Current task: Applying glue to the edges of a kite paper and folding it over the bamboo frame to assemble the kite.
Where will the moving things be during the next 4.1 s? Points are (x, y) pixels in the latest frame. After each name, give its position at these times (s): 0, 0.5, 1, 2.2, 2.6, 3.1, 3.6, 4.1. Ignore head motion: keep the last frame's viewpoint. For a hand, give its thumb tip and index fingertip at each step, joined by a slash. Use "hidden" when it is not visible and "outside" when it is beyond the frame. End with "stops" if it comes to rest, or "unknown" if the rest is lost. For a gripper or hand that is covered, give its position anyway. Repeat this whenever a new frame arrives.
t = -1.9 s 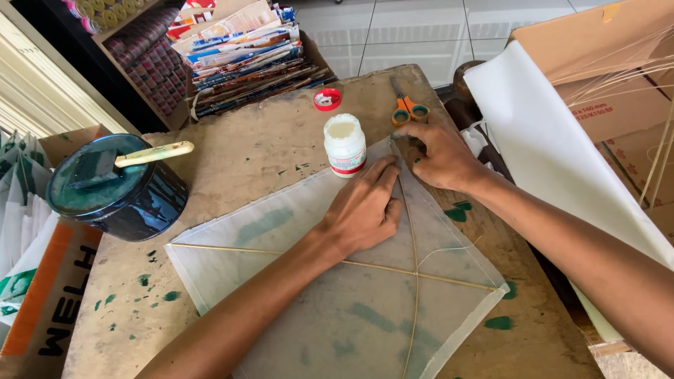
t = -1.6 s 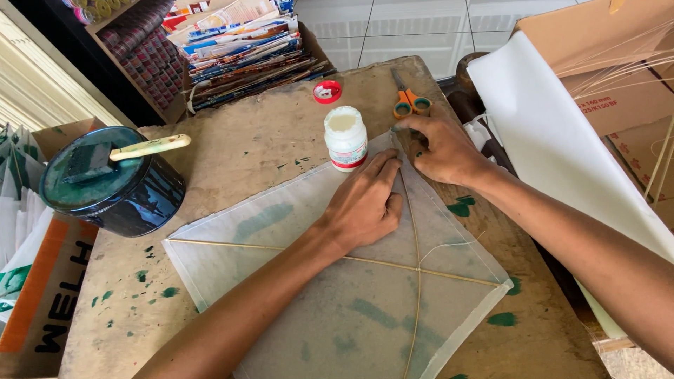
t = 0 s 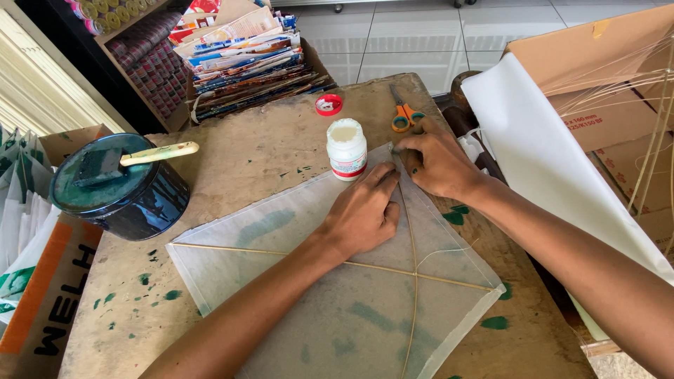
left hand: (383, 204)/(398, 178) (385, 205)/(398, 178) (386, 204)/(398, 177) (384, 202)/(398, 181) (385, 202)/(399, 181) (385, 202)/(400, 183) (360, 187)/(324, 156) (360, 175)/(328, 145)
right hand: (410, 157)/(397, 144) (414, 159)/(397, 151) (417, 160)/(395, 135) (420, 173)/(394, 145) (419, 175)/(397, 153) (426, 167)/(403, 145) (360, 156)/(363, 110) (354, 170)/(350, 133)

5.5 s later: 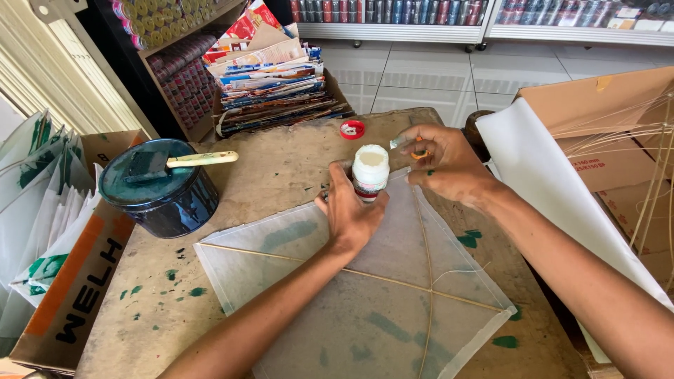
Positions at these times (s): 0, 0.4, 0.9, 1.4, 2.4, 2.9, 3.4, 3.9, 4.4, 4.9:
left hand: (379, 199)/(353, 168) (379, 201)/(359, 167) (397, 210)/(411, 218) (399, 217)/(416, 220) (398, 220)/(418, 210) (398, 221)/(419, 209) (398, 223)/(419, 212) stops
right hand: (410, 181)/(395, 142) (446, 202)/(432, 173) (456, 205)/(434, 190) (433, 193)/(411, 152) (444, 205)/(426, 178) (435, 202)/(423, 180) (432, 205)/(422, 182) (432, 205)/(421, 184) (443, 212)/(424, 195) (454, 224)/(429, 210)

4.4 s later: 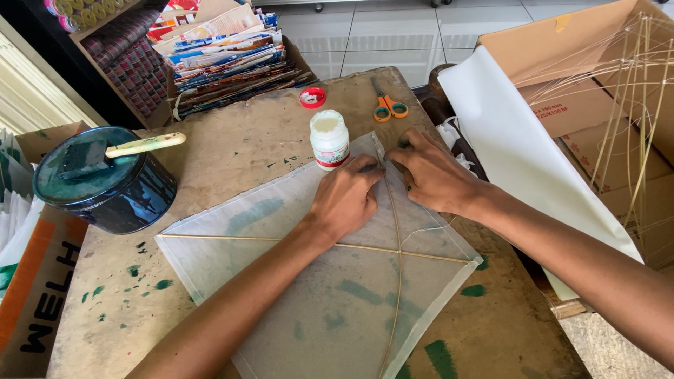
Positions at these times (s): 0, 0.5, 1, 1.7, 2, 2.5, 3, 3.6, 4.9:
white glue jar with red label: (330, 140) (330, 140) (330, 140) (330, 140) (330, 140) (328, 141) (329, 138) (330, 140) (344, 141)
left hand: (364, 188)/(384, 179) (364, 189)/(382, 179) (363, 188)/(382, 180) (363, 189)/(381, 179) (353, 175)/(366, 165) (340, 170)/(305, 147) (336, 173)/(304, 145) (346, 161)/(310, 133) (342, 172)/(332, 127)
right hand: (407, 172)/(389, 157) (418, 182)/(395, 172) (432, 190)/(403, 179) (444, 190)/(418, 179) (432, 169)/(415, 146) (405, 162)/(383, 143) (404, 162)/(380, 139) (359, 154)/(357, 113) (340, 164)/(355, 157)

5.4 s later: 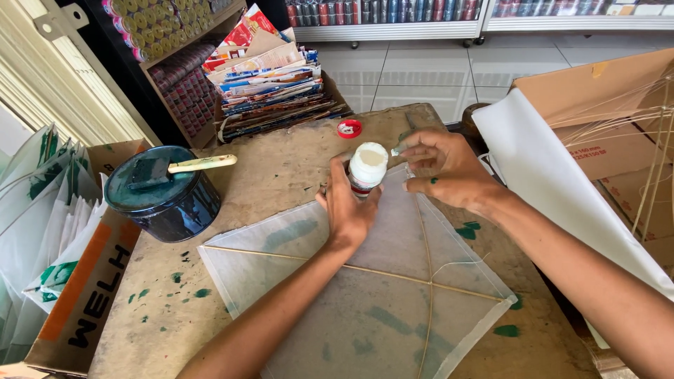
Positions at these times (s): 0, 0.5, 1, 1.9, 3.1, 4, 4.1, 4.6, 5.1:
left hand: (379, 191)/(351, 159) (379, 192)/(340, 153) (411, 226)/(419, 228) (403, 246)/(422, 236) (406, 246)/(430, 240) (407, 246)/(430, 239) (407, 245)/(430, 238) (406, 247)/(430, 237) (371, 209)/(361, 193)
right hand: (408, 190)/(399, 152) (474, 214)/(452, 198) (471, 225)/(449, 218) (469, 230)/(446, 216) (489, 249)/(457, 243) (493, 240)/(461, 230) (488, 240)/(453, 225) (477, 228)/(445, 211) (453, 182)/(438, 153)

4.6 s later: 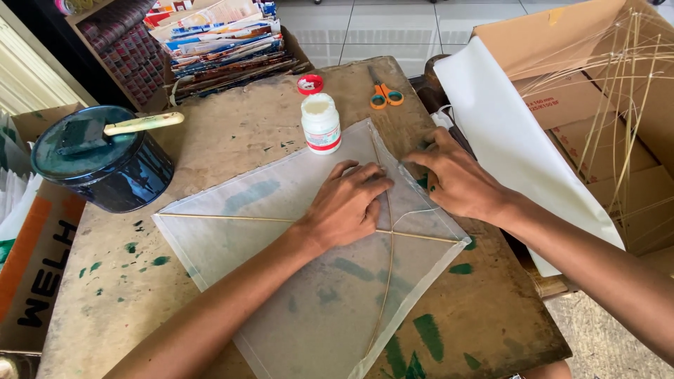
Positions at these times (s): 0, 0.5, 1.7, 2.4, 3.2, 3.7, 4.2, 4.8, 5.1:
left hand: (367, 199)/(390, 188) (331, 163)/(320, 147) (327, 152)/(313, 117) (336, 151)/(311, 117) (382, 192)/(393, 184) (404, 227)/(407, 222) (395, 225)/(406, 234) (384, 223)/(406, 226) (385, 223)/(408, 227)
right hand: (435, 176)/(405, 162) (411, 132)/(396, 102) (325, 149)/(337, 141) (347, 141)/(344, 100) (467, 199)/(439, 196) (459, 209)/(432, 198) (461, 210)/(433, 197) (456, 214)/(430, 204) (468, 221)/(436, 212)

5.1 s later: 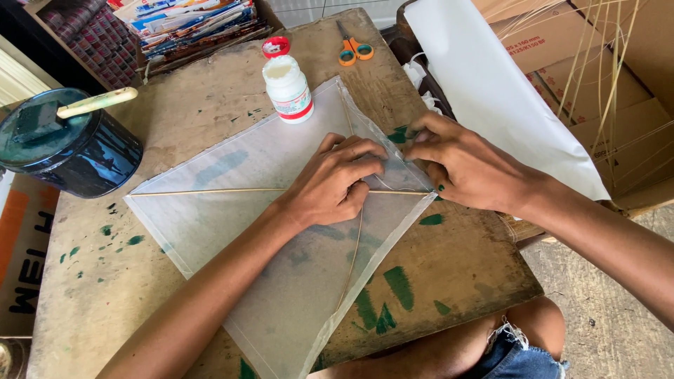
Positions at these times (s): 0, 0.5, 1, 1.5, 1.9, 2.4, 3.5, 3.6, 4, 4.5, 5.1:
left hand: (353, 179)/(376, 180) (354, 179)/(375, 181) (350, 180)/(380, 179) (351, 180)/(384, 177) (349, 181)/(382, 180) (295, 123)/(249, 95) (297, 121)/(267, 88) (296, 123)/(268, 87) (299, 122)/(269, 87) (298, 118)/(254, 93) (397, 201)/(409, 190)
right hand: (439, 169)/(407, 164) (460, 176)/(427, 179) (440, 166)/(405, 161) (457, 167)/(415, 166) (463, 174)/(422, 181) (370, 103)/(352, 75) (270, 117)/(289, 104) (270, 118)/(292, 104) (273, 118)/(284, 98) (347, 106)/(338, 68) (456, 183)/(429, 179)

